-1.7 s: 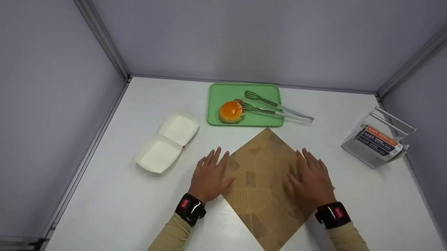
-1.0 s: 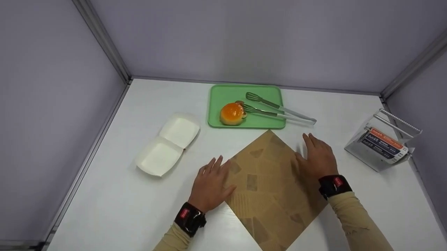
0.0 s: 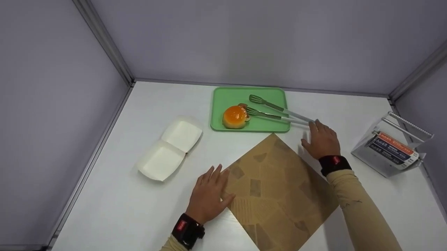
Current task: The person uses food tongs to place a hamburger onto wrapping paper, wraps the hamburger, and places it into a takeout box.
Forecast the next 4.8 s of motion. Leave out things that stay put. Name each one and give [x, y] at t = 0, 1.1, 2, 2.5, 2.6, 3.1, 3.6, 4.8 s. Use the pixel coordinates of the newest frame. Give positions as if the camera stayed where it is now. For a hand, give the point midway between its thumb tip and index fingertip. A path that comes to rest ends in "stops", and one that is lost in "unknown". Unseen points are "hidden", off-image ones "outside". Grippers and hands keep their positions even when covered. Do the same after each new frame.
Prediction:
metal food tongs: [282, 114] [280, 117] [283, 113] [282, 125] [281, 127] [280, 133] [279, 135] [279, 128]
right hand: [307, 129] [303, 125] [299, 129] [297, 137] [297, 137] [301, 143] [302, 144] [303, 133]

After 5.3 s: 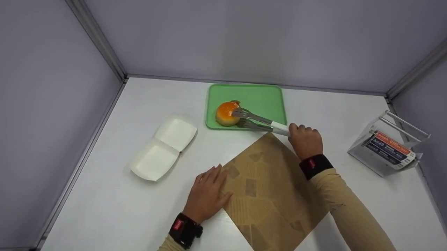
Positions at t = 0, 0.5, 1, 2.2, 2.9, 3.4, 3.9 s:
metal food tongs: [270, 125] [270, 129] [269, 129] [276, 131] [291, 141] [305, 157] [319, 172]
hamburger: [228, 114] [229, 114] [229, 113] [235, 115] [244, 123] [256, 137] [265, 153]
right hand: [295, 131] [294, 136] [293, 138] [302, 141] [319, 153] [334, 168] [347, 183]

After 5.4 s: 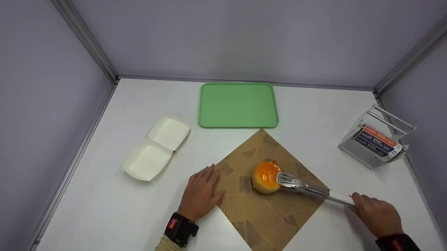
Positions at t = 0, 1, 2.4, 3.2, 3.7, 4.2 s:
metal food tongs: [323, 192] [323, 193] [332, 192] [333, 188] [341, 182] [333, 173]
right hand: [352, 199] [352, 199] [362, 200] [365, 193] [368, 193] [350, 186]

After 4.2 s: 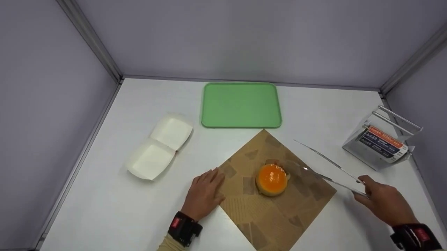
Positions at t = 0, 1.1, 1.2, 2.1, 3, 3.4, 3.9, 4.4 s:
metal food tongs: [337, 174] [299, 141] [298, 139] [280, 122] [278, 118] stops
right hand: [354, 188] [314, 156] [311, 154] [296, 137] [293, 125] [292, 123] [294, 123] [292, 127]

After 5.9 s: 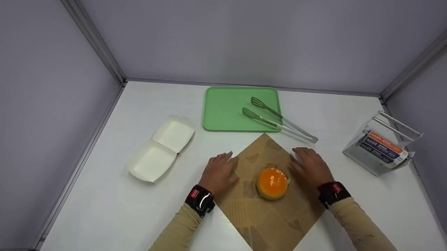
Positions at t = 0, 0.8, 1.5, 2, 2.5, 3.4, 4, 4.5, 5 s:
hamburger: [272, 183] [272, 183] [272, 183] [272, 183] [270, 180] [265, 169] stops
brown wrapping paper: [268, 194] [268, 194] [268, 193] [268, 193] [266, 190] [263, 182] stops
left hand: [239, 166] [247, 159] [245, 161] [245, 158] [241, 155] [238, 148] [256, 153] [257, 158] [257, 164]
right hand: [290, 154] [287, 156] [282, 157] [281, 153] [282, 149] [280, 142] [280, 150] [279, 157] [276, 164]

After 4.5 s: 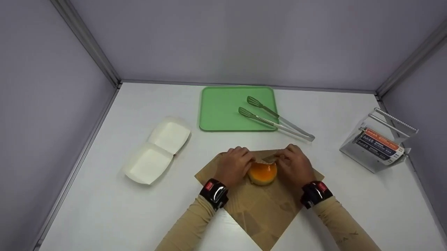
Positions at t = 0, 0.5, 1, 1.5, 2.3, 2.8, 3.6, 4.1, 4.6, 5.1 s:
left hand: [254, 158] [254, 164] [255, 166] [263, 175] stops
right hand: [276, 156] [273, 163] [274, 165] [274, 167] [275, 181] [282, 202] [278, 207] [280, 215] [277, 210] [275, 197]

